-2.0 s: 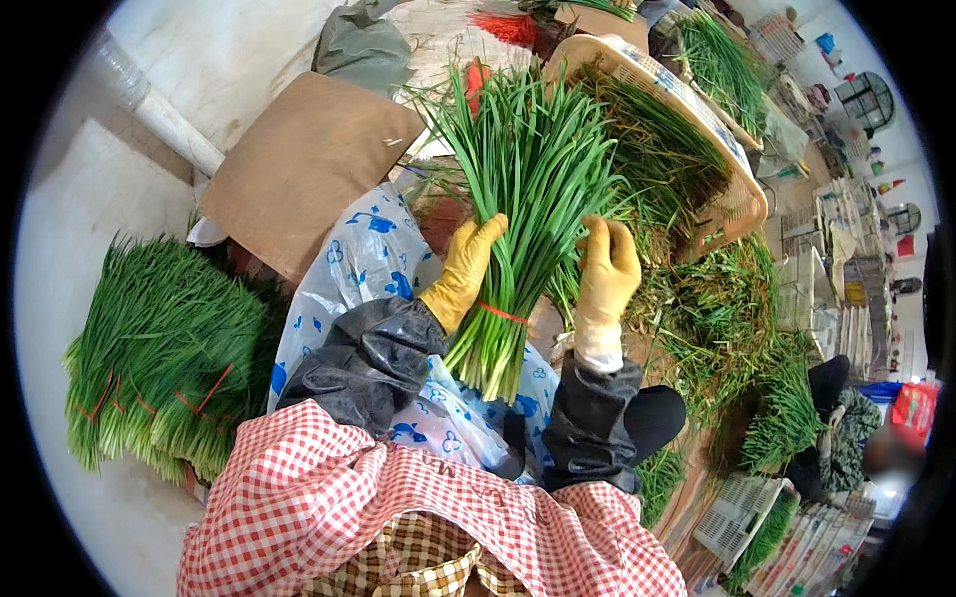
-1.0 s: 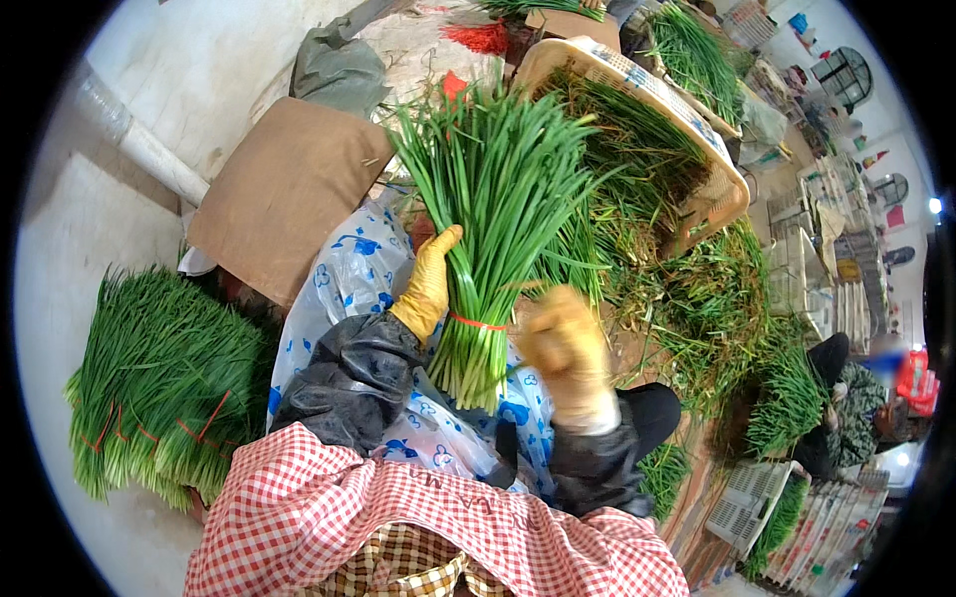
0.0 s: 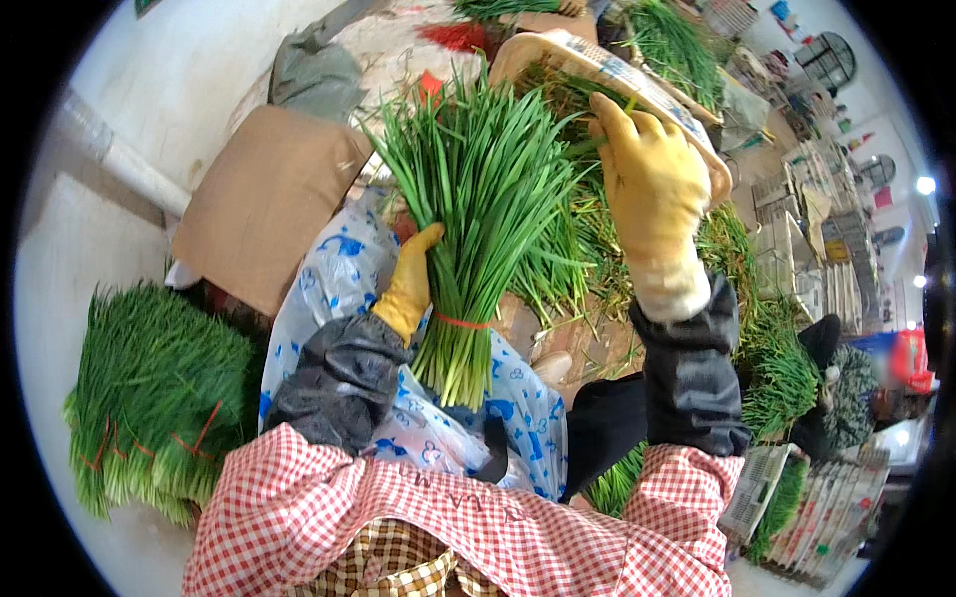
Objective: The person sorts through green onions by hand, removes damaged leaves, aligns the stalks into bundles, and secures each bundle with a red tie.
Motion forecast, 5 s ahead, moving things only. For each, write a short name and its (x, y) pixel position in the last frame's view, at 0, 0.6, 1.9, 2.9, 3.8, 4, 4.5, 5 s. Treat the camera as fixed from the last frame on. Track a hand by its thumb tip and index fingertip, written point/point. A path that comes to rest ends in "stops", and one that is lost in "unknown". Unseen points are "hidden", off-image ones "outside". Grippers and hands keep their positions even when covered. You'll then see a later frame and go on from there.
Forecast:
green onion bundle with red tie: (471, 239) (467, 239) (489, 237) (485, 222) (476, 232) stops
left hand: (437, 226)/(460, 223) (435, 230)/(449, 223) (456, 236)/(468, 230) (486, 233)/(482, 217) (462, 227)/(460, 220) (468, 234)/(466, 224) (465, 236)/(459, 224) (463, 234)/(454, 222)
right hand: (602, 125)/(607, 106) (537, 324)/(546, 305) (577, 155)/(584, 153) (487, 249)/(519, 223) (545, 236)/(553, 220) (501, 226)/(496, 210) (485, 247)/(497, 231) (508, 214)/(509, 209)

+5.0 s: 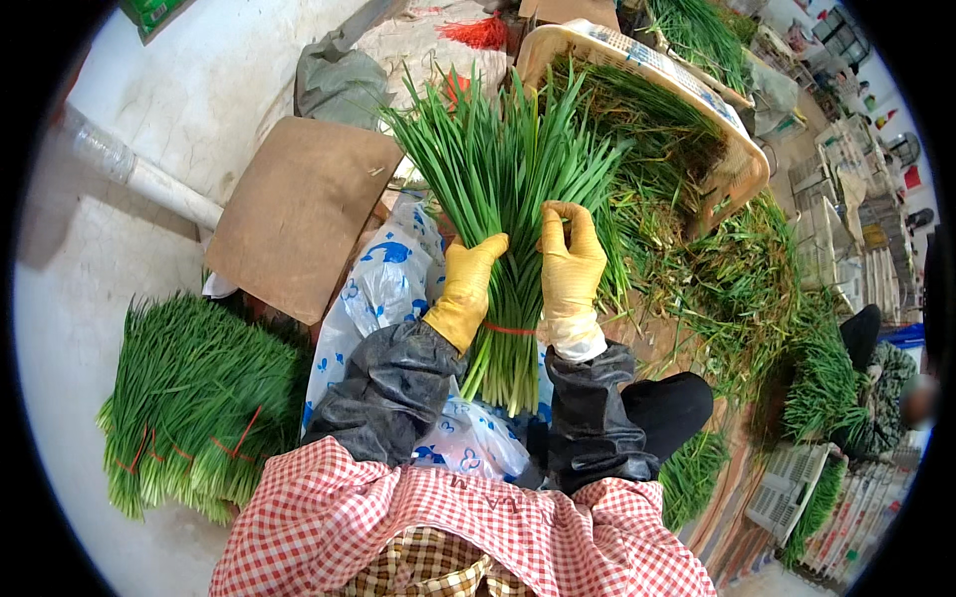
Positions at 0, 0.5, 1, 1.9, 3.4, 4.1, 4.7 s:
green onion bundle with red tie: (514, 231) (511, 230) (513, 230) (509, 226) (499, 224) (492, 246) (565, 211)
yellow-tipped onion leaf: (550, 157) (550, 143) (599, 173) (583, 168) (416, 320) (579, 265) hidden
left hand: (504, 236)/(495, 225) (509, 239)/(502, 224) (515, 233)/(505, 220) (521, 232)/(515, 221) (497, 238)/(496, 223) (479, 227)/(478, 222) (528, 211)/(549, 207)
right hand: (548, 215)/(549, 210) (533, 176)/(535, 178) (558, 187)/(548, 191) (569, 186)/(549, 185) (473, 280)/(469, 271) (635, 260)/(633, 257) (594, 229)/(588, 211)

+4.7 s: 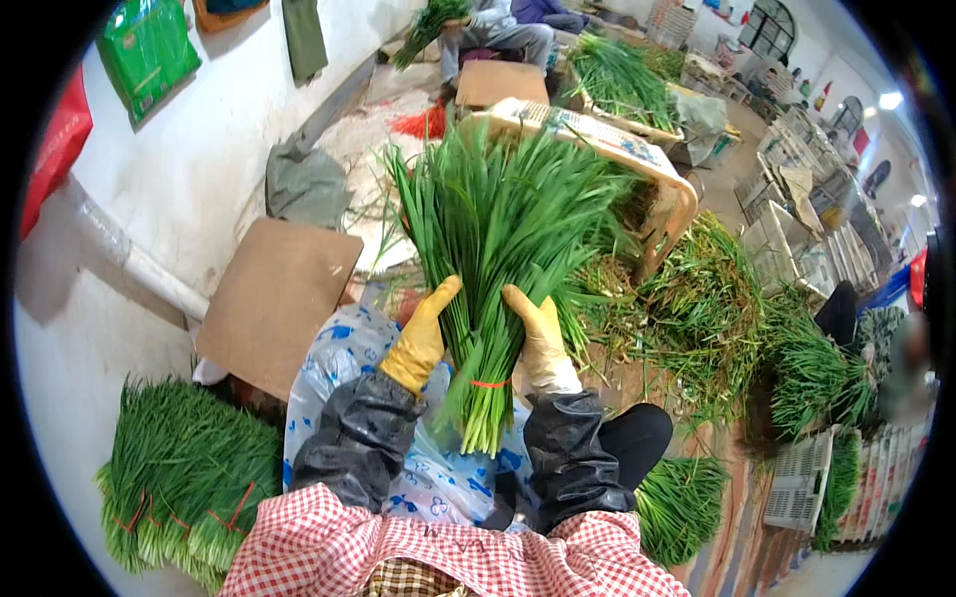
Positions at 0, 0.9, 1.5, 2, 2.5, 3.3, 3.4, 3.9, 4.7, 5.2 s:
green onion bundle with red tie: (490, 284) (177, 382) (288, 568) (326, 547) stops
left hand: (454, 289)/(473, 283) (178, 372)/(168, 315) (263, 590)/(245, 578) (319, 554)/(305, 545) (282, 413)/(278, 405) (369, 348)/(375, 345) (376, 319)/(383, 314) (445, 233)/(458, 234) (421, 296)/(424, 291) (318, 326)/(324, 314)

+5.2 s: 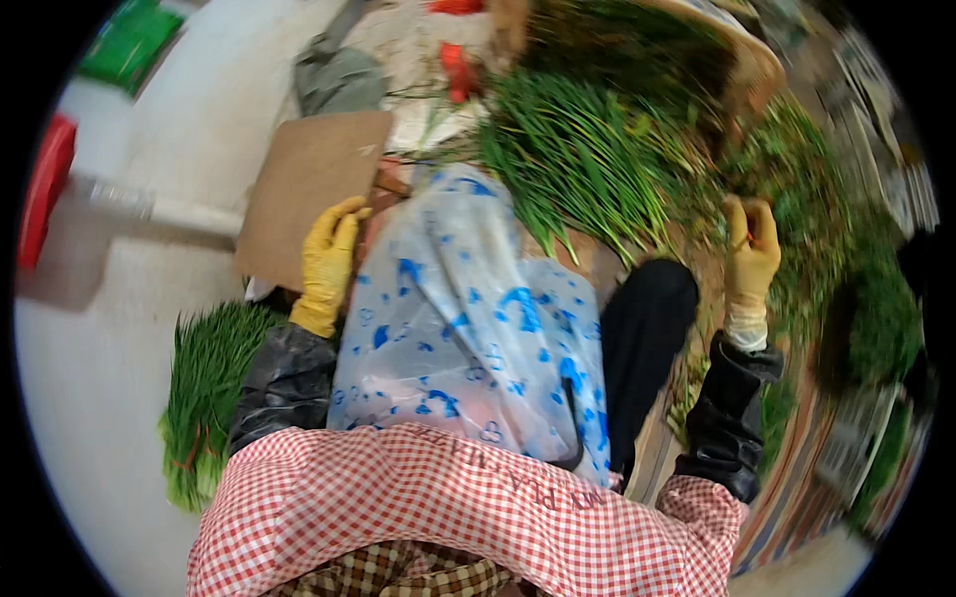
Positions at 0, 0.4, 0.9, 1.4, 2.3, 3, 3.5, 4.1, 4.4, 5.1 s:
red tie: hidden (277, 233) (303, 259) (285, 227) stops
untied bunch of green onions: hidden hidden hidden hidden (490, 186) (456, 186) (462, 197) (468, 200) (501, 222) (528, 232)
left hand: (350, 219)/(356, 204) (313, 275)/(297, 258) (306, 223)/(297, 202) (535, 213)/(530, 212) (503, 206)/(507, 201) (476, 212)/(481, 210) (475, 236)/(464, 241) (494, 225)/(499, 230) (506, 244)/(507, 255) (551, 250)/(561, 258)
right hand: (729, 214)/(732, 219) (341, 250)/(332, 244) (387, 153)/(371, 130) (620, 259)/(625, 260) (539, 269)/(549, 271) (511, 288)/(514, 295) (555, 285)/(566, 285) (583, 221)/(573, 237) (539, 273)/(546, 279) (572, 267)/(576, 269)

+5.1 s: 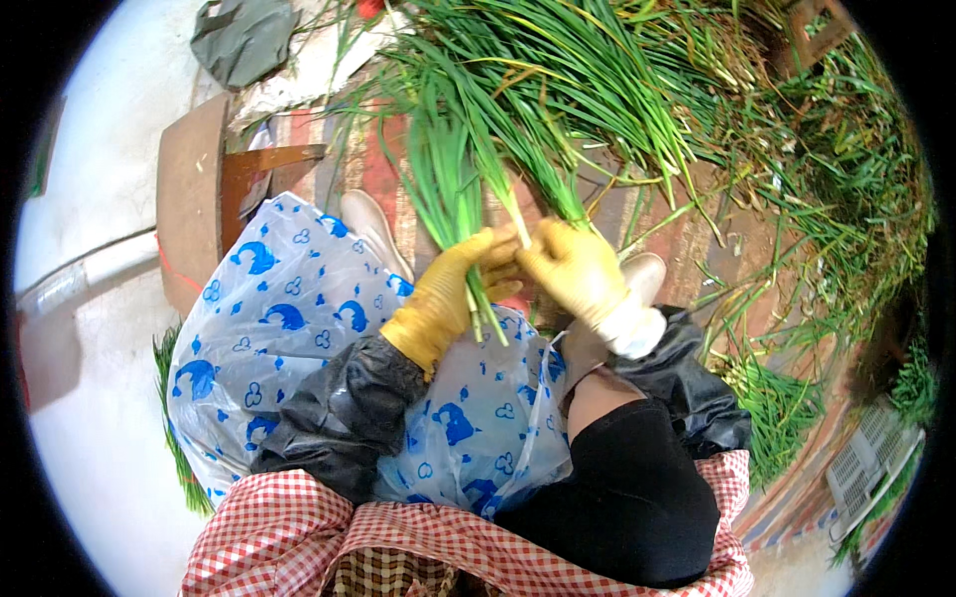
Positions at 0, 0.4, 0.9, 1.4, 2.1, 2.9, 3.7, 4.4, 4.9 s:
untied bunch of green onions: (451, 201) (419, 203) (412, 205) (411, 180) (383, 198) (389, 202) (440, 175) (325, 178) (456, 194)
left hand: (490, 228)/(514, 232) (474, 233)/(485, 236) (437, 220)/(454, 233) (450, 236)/(450, 241) (401, 223)/(425, 220) (391, 224)/(428, 212) (459, 212)/(471, 206) (341, 178)/(358, 169) (476, 235)/(500, 243)
right hand: (527, 253)/(539, 249) (498, 230)/(511, 232) (477, 210)/(474, 205) (468, 175)/(451, 177) (492, 198)/(488, 202) (483, 247)/(505, 288) (472, 170)/(482, 201) (541, 234)/(535, 244) (511, 191)/(506, 205)

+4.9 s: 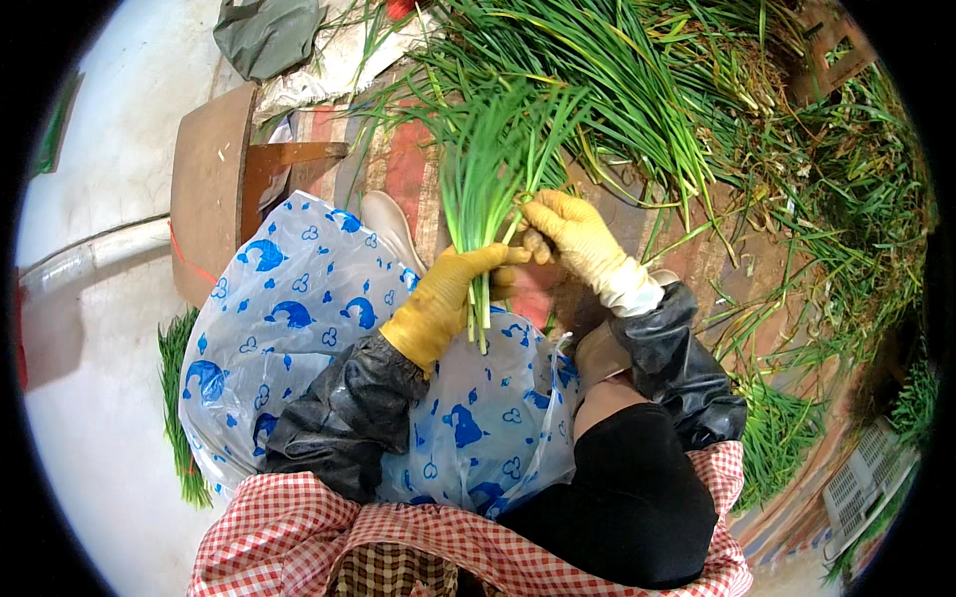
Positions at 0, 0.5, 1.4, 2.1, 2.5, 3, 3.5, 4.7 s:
untied bunch of green onions: (478, 201) (426, 191) (497, 183) (398, 195) (445, 194) (406, 171) (452, 199) (465, 187)
left hand: (497, 244)/(519, 253) (460, 228)/(477, 244) (515, 242)/(522, 236) (424, 210)/(435, 210) (468, 220)/(486, 220) (431, 196)/(445, 202) (479, 220)/(501, 224) (495, 233)/(517, 234)
right hand: (533, 202)/(526, 216) (744, 171)/(741, 161) (525, 163)/(512, 160) (704, 191)/(690, 205) (555, 231)/(548, 251) (684, 247)/(692, 248) (510, 278)/(508, 290) (579, 160)/(583, 163)

